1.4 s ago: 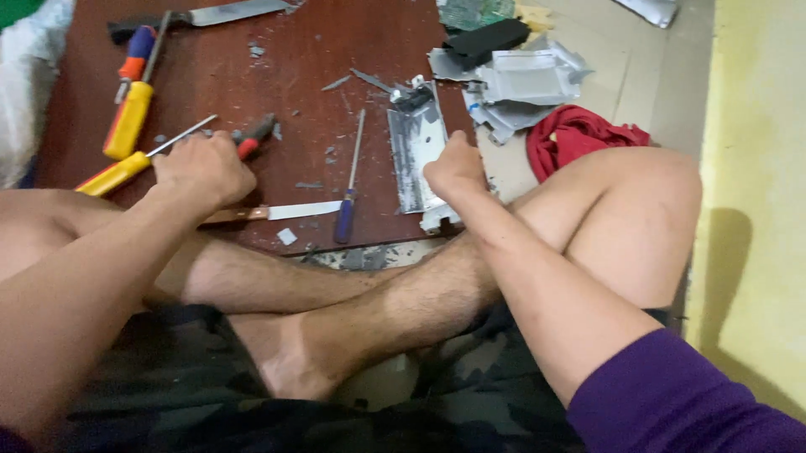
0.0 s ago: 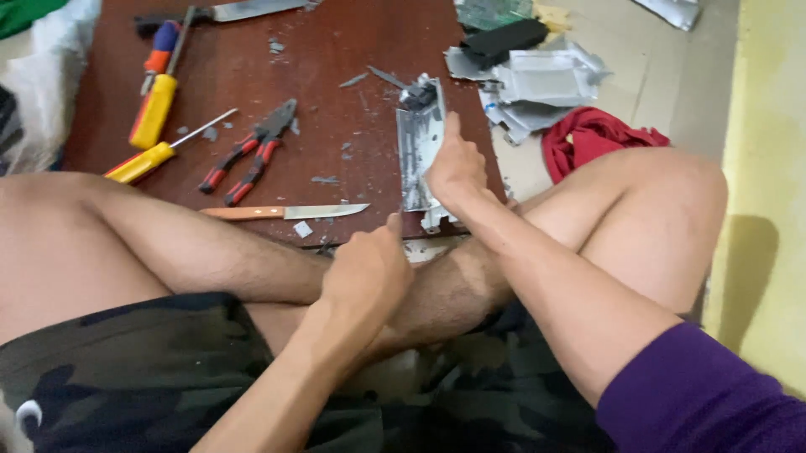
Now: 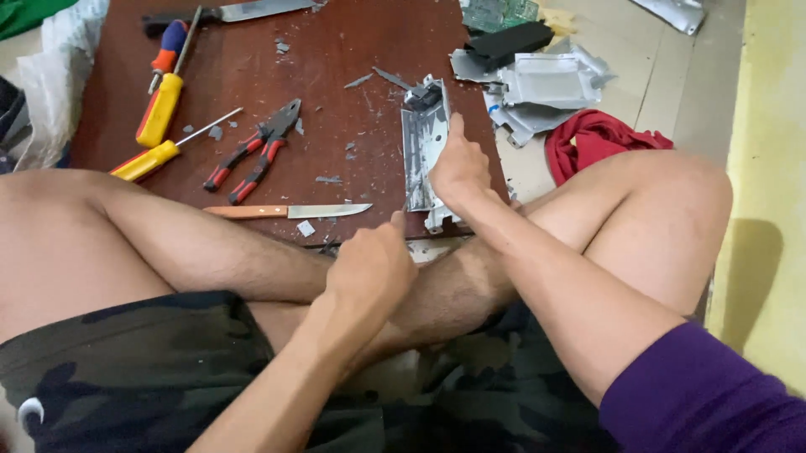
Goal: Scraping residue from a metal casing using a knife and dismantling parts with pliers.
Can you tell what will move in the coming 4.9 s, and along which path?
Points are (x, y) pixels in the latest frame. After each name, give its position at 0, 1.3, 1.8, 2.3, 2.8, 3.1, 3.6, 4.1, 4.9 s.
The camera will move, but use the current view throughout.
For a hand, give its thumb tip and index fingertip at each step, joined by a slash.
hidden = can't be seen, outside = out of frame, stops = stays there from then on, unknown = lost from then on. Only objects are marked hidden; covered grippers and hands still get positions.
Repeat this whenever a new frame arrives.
silver metal casing with grey residue: (426, 151) (425, 153) (415, 156) (401, 147) (383, 146) (402, 147) (404, 145) (411, 143) (411, 155)
blue-handled flat screwdriver: (404, 206) (404, 202) (399, 207) (392, 175) (374, 179) (387, 158) (397, 161) (402, 147) (426, 168)
left hand: (395, 254)/(391, 222) (395, 259)/(395, 218) (407, 267)/(386, 229) (387, 210)/(386, 190) (378, 198)/(369, 202) (386, 191)/(380, 171) (392, 191)/(393, 175) (408, 167)/(398, 164) (417, 209)/(415, 179)
right hand: (448, 164)/(457, 117) (440, 173)/(454, 107) (444, 169)/(443, 112) (423, 173)/(422, 113) (409, 165)/(406, 113) (419, 169)/(430, 120) (413, 173)/(436, 129) (416, 172)/(440, 127) (420, 176)/(447, 135)

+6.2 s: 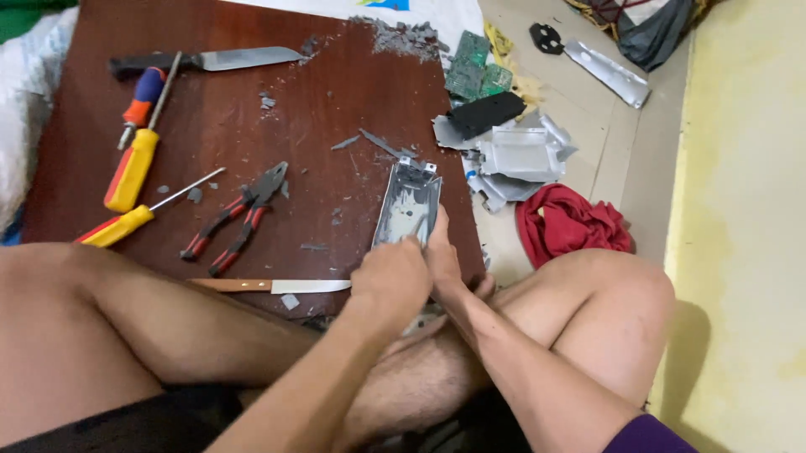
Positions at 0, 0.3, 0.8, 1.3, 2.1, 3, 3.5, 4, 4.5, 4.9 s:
blue-handled flat screwdriver: (418, 228) (412, 210) (406, 225) (397, 221) (399, 211) (405, 213) (403, 224) (403, 212) (395, 227) (401, 214)
left hand: (417, 261)/(408, 258) (408, 242)/(405, 234) (400, 257)/(396, 255) (391, 262)/(388, 243) (392, 249)/(392, 227) (398, 243)/(396, 240) (394, 256)/(390, 253) (405, 223)/(392, 244) (392, 259)/(382, 251) (400, 235)/(392, 240)
right hand: (409, 237)/(437, 203) (404, 230)/(429, 206) (399, 233)/(429, 204) (397, 232)/(425, 203) (397, 236)/(430, 202) (397, 235)/(424, 208) (399, 236)/(426, 211) (397, 232)/(420, 215) (395, 229)/(422, 213) (400, 220)/(423, 216)

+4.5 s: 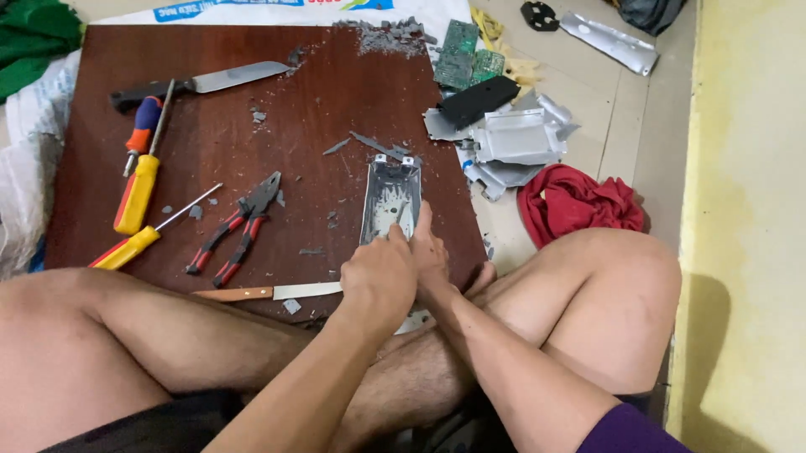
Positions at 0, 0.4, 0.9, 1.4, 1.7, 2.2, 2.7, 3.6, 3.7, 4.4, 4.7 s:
blue-handled flat screwdriver: (398, 218) (401, 204) (404, 210) (389, 218) (382, 202) (388, 201) (387, 208) (392, 207) (385, 200) (385, 206) (396, 211)
left hand: (397, 250)/(389, 243) (401, 225)/(396, 232) (405, 241)/(396, 233) (394, 249)/(380, 241) (388, 240)/(373, 223) (385, 236)/(381, 223) (385, 224)/(376, 228) (386, 243)/(383, 226) (386, 212)/(369, 227) (385, 228)/(378, 235) (387, 249)/(385, 230)
right hand: (395, 221)/(424, 201) (399, 211)/(426, 204) (403, 212)/(432, 203) (394, 232)/(423, 198) (408, 203)/(417, 212) (405, 199)/(422, 202) (395, 239)/(424, 196) (395, 236)/(427, 194) (397, 234)/(428, 195) (392, 240)/(425, 197) (394, 224)/(425, 198)

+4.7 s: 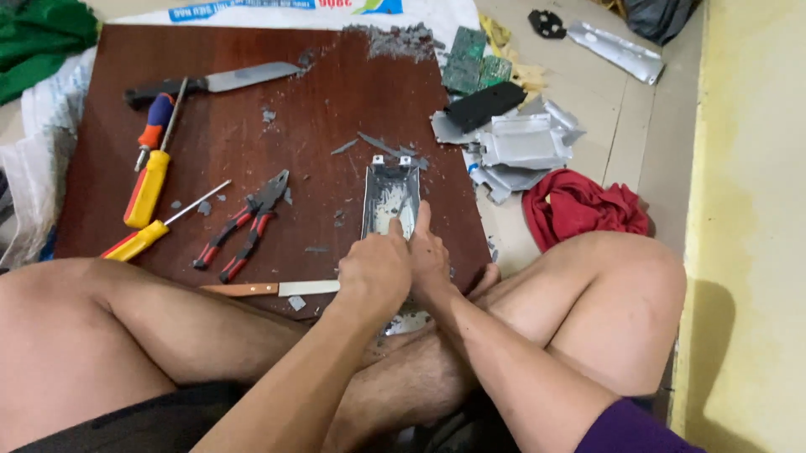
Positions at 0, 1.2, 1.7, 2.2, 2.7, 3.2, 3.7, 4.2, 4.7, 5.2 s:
blue-handled flat screwdriver: (399, 213) (393, 214) (390, 203) (363, 265) (378, 263) (382, 225) (367, 275) (374, 260) (375, 253) (379, 217)
left hand: (389, 250)/(387, 231) (385, 253)/(384, 231) (393, 209)/(375, 232) (355, 324)/(350, 281) (367, 318)/(368, 291) (391, 279)/(375, 242) (363, 334)/(363, 290) (373, 312)/(371, 278) (364, 300)/(373, 268) (378, 254)/(377, 242)
right hand: (396, 225)/(428, 201) (397, 239)/(427, 202) (402, 245)/(427, 205) (418, 244)/(422, 213) (423, 255)/(433, 189) (393, 278)/(410, 234) (388, 257)/(408, 233) (401, 256)/(413, 241) (404, 254)/(415, 242) (397, 265)/(406, 255)

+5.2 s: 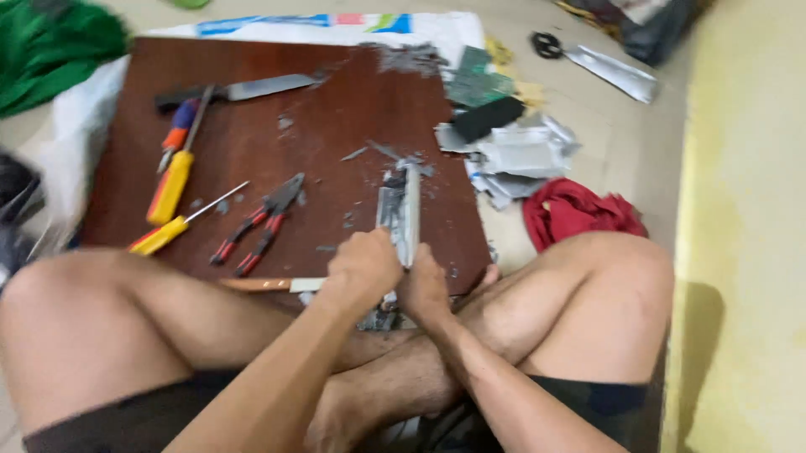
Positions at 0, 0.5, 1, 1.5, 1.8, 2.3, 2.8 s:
blue-handled flat screwdriver: (383, 223) (381, 260) (389, 254) (381, 259) (382, 249) (380, 247) (391, 245)
left hand: (382, 257)/(381, 247) (372, 306)/(374, 275) (385, 307)/(384, 274) (376, 301)/(373, 271) (378, 301)/(373, 265) (376, 298)/(371, 263) (384, 291)/(384, 259)

